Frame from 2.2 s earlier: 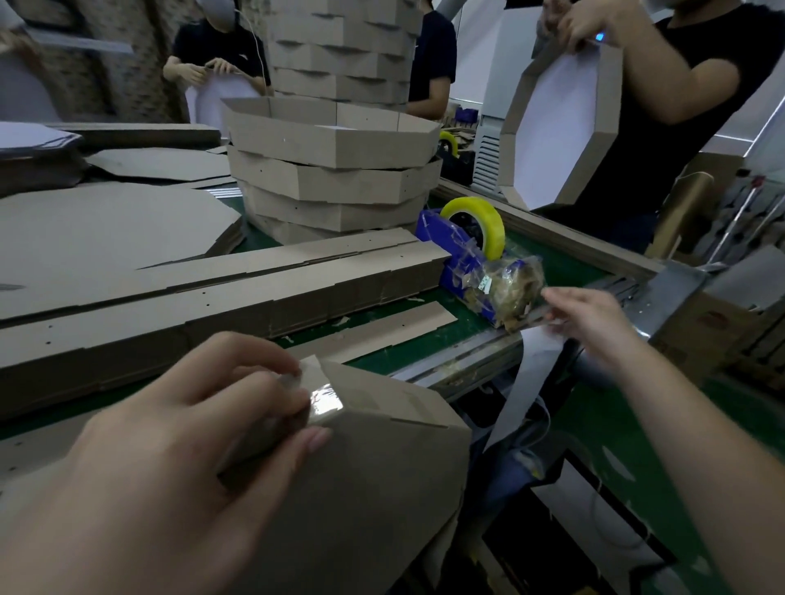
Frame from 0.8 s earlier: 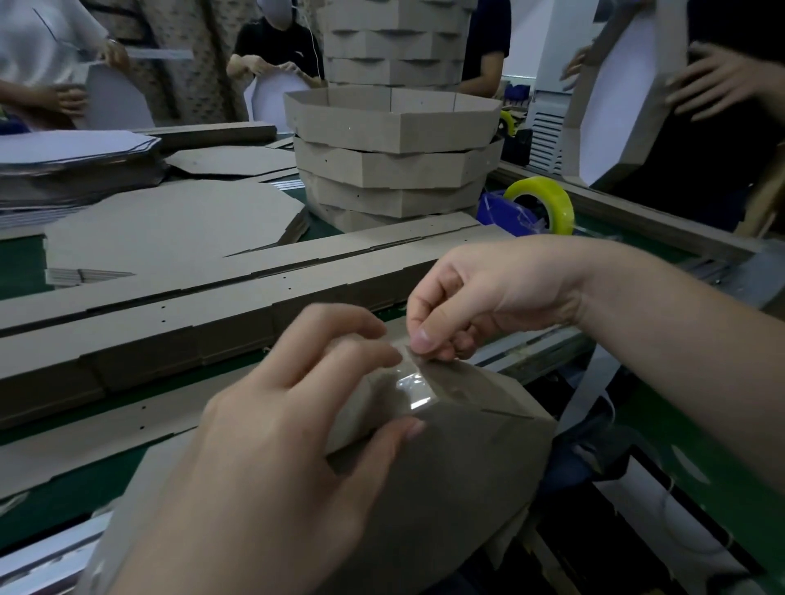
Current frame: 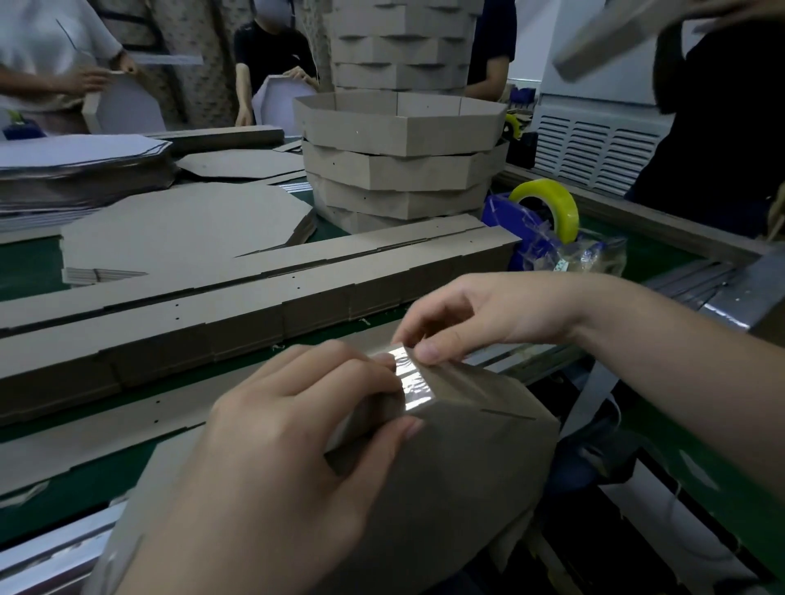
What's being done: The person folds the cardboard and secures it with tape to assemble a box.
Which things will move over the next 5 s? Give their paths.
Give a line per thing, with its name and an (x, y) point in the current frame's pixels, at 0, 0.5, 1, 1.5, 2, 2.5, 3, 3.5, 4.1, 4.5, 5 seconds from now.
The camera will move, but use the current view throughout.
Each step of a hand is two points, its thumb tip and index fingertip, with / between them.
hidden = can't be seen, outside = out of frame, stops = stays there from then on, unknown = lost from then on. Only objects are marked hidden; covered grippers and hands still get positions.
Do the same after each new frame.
octagonal cardboard box: (417, 491) (410, 502) outside outside outside (417, 541) (422, 472) (422, 466) (448, 451) (454, 452) (420, 490)
piece of clear tape: (406, 367) (393, 380) hidden hidden hidden hidden hidden hidden hidden hidden hidden
piece of clear tape: hidden hidden hidden hidden hidden hidden hidden hidden (616, 258) (618, 286) (440, 395)
left hand: (416, 420)/(404, 405) (425, 428)/(406, 363) (475, 494)/(418, 438) (415, 561)/(394, 419) (447, 503)/(448, 449) (450, 453)/(453, 408) (416, 380)/(423, 357) (416, 382)/(421, 359) (427, 386)/(446, 342) (435, 388)/(443, 346) (430, 395)/(427, 388)
right hand: (398, 356)/(391, 363) (373, 331)/(377, 370) (454, 323)/(428, 363) (507, 373)/(499, 409) (473, 379)/(487, 422) (456, 353)/(460, 392) (594, 219)/(592, 228) (596, 240)/(603, 240) (635, 255)/(657, 261) (624, 285)/(631, 285) (421, 424)/(431, 432)

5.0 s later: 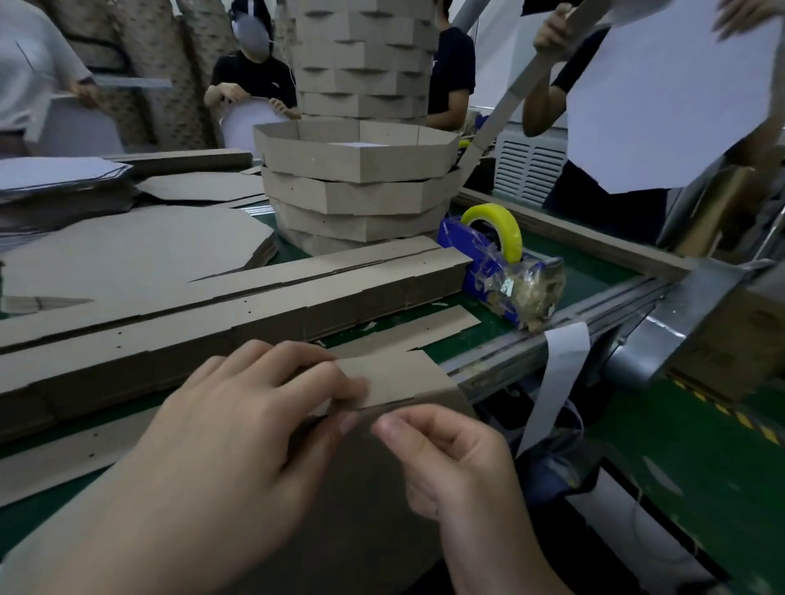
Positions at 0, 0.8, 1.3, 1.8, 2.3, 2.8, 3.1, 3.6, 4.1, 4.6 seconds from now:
octagonal cardboard box: (343, 509) (333, 522) (353, 540) (367, 522) (402, 512) (366, 524) (385, 533) (405, 495) (401, 495) (407, 492)
piece of clear tape: (365, 415) (364, 424) (382, 432) (365, 428) hidden hidden hidden hidden hidden hidden
left hand: (354, 415)/(358, 408) (349, 428)/(380, 411) (406, 416)/(366, 437) (369, 466)/(351, 424) (419, 411)/(419, 376) (328, 487)/(357, 388) (390, 454)/(404, 439) (397, 435)/(416, 422) (401, 428)/(415, 419) (403, 432)/(417, 421)
right hand: (342, 443)/(359, 451) (383, 453)/(358, 475) (417, 452)/(374, 462) (470, 419)/(433, 381) (498, 395)/(472, 372) (480, 380)/(456, 400) (437, 382)/(410, 398) (530, 285)/(513, 284) (539, 254)/(540, 260) (568, 256)/(578, 257)

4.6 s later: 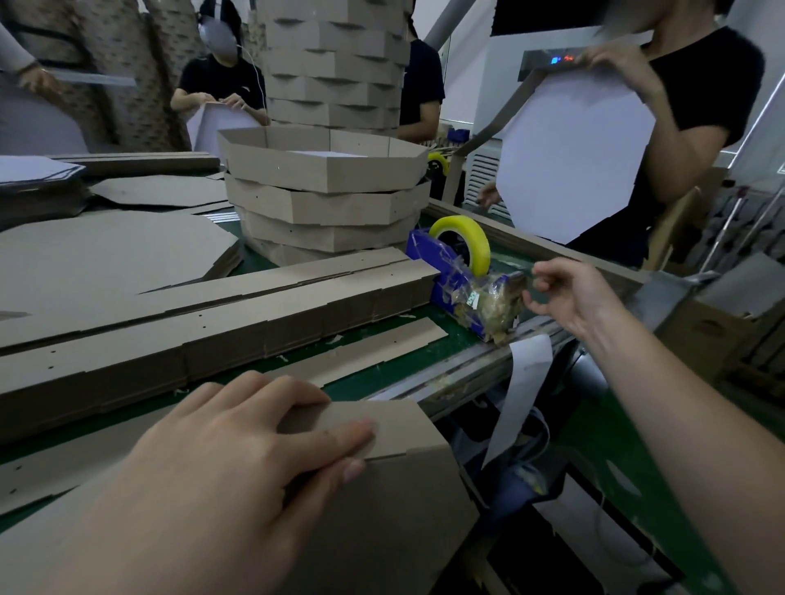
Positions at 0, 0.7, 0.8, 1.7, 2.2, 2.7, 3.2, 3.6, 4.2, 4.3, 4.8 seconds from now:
octagonal cardboard box: (362, 521) (349, 541) (348, 550) (316, 580) outside (343, 573) (361, 582) (360, 564) (351, 562) (353, 562) (366, 539)
piece of clear tape: (520, 277) (489, 339) (453, 394) (365, 474) (365, 479) (346, 467) hidden hidden hidden hidden hidden
left hand: (358, 457)/(376, 443) (360, 458)/(366, 446) (362, 463)/(361, 454) (328, 487)/(369, 468) (385, 452)/(334, 484) (371, 470)/(330, 479) (397, 526)/(410, 397) (363, 528)/(381, 443) (354, 495)/(375, 477) (349, 494)/(371, 476) (351, 486)/(365, 464)
right hand: (531, 269)/(540, 271) (490, 338)/(490, 346) (460, 399)/(454, 398) (368, 503)/(342, 529) (419, 511)/(345, 517) (452, 492)/(405, 472) (393, 530)/(385, 445) (469, 429)/(433, 405) (403, 408)/(377, 411) (409, 411)/(378, 414) (405, 406)/(378, 419)

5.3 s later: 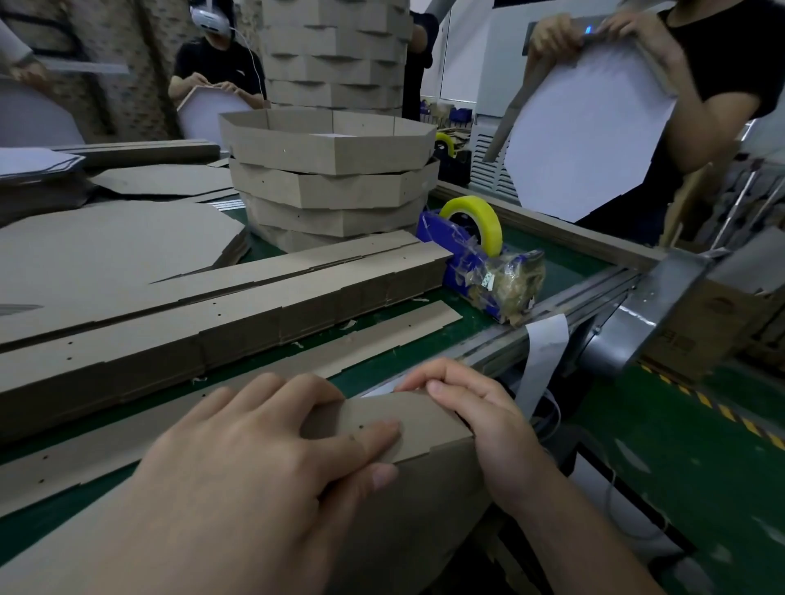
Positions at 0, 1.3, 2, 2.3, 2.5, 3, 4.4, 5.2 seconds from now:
octagonal cardboard box: (399, 521) (375, 545) (377, 537) (374, 542) (370, 547) (362, 572) (380, 550) (414, 530)
piece of clear tape: hidden hidden (542, 268) (545, 298) (531, 299) (393, 443) (371, 443) hidden
left hand: (387, 465)/(399, 446) (393, 446)/(401, 429) (395, 445)/(403, 426) (398, 445)/(405, 426) (406, 434)/(405, 432) (385, 442)/(381, 443) (374, 466)/(348, 454) (408, 473)/(403, 411)
right hand: (428, 385)/(397, 396) (514, 241)/(523, 243) (556, 264)/(575, 273) (550, 290)/(550, 300) (538, 296)/(541, 299) (375, 486)/(394, 485) (450, 421)/(445, 430) (402, 382)/(398, 422)

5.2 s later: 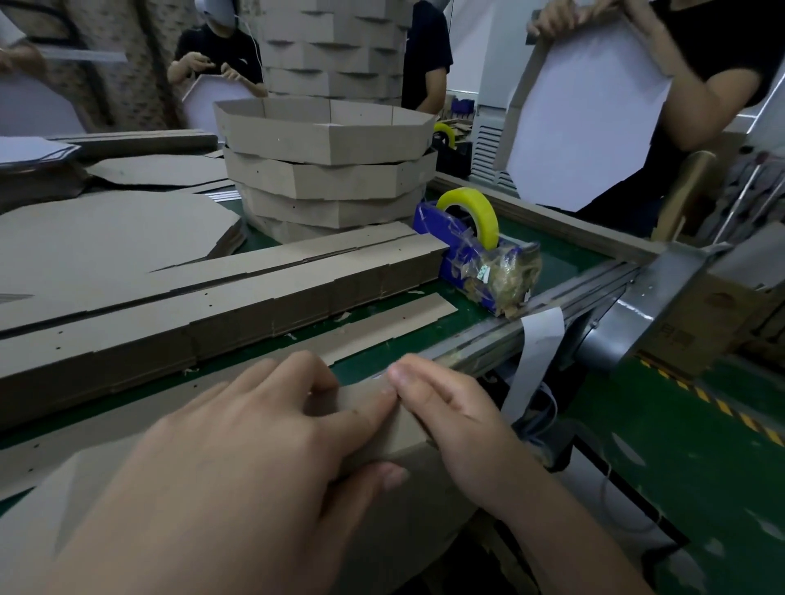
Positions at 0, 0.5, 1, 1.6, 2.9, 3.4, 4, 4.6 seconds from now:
octagonal cardboard box: (399, 521) (399, 482) (403, 482) (402, 479) (411, 482) (391, 504) (386, 508) (397, 509)
piece of clear tape: hidden hidden hidden (534, 253) (546, 287) (420, 374) (404, 392) (404, 406)
left hand: (392, 464)/(391, 403) (385, 441)/(377, 398) (386, 439)/(380, 396) (387, 429)/(379, 380) (409, 414)/(392, 382) (395, 437)/(377, 401) (407, 461)/(405, 399) (406, 456)/(388, 441)
right hand: (389, 374)/(387, 413) (523, 223)/(521, 241) (519, 239)/(521, 241) (548, 244)/(564, 253) (554, 280)/(557, 284) (430, 377)/(443, 386) (421, 400)/(430, 411) (408, 425)/(467, 442)

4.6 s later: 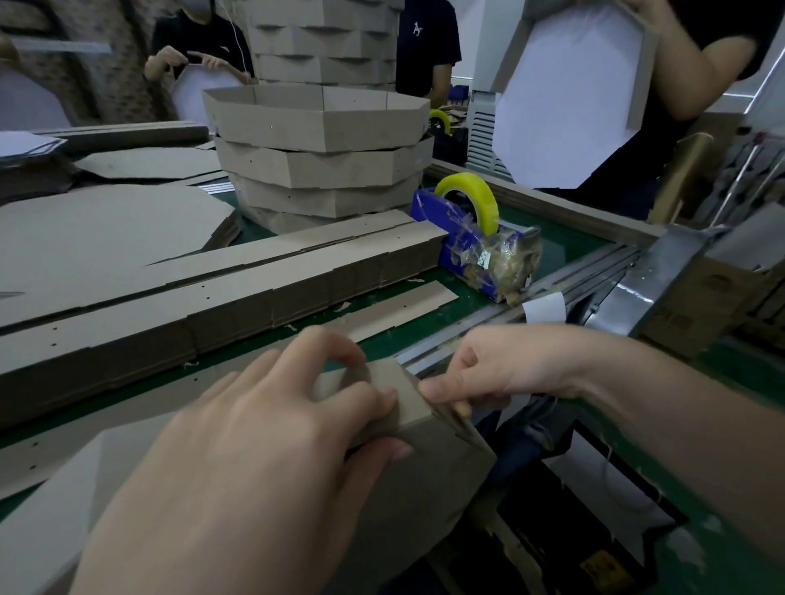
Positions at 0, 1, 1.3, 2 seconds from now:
octagonal cardboard box: (405, 497) (419, 474) stops
left hand: (413, 443)/(394, 429) (422, 446)/(370, 425) (424, 440)/(370, 423) (431, 439)/(367, 417)
right hand: (413, 413)/(473, 428) (489, 194)/(485, 202) (517, 220)/(517, 235) (546, 231)/(563, 239)

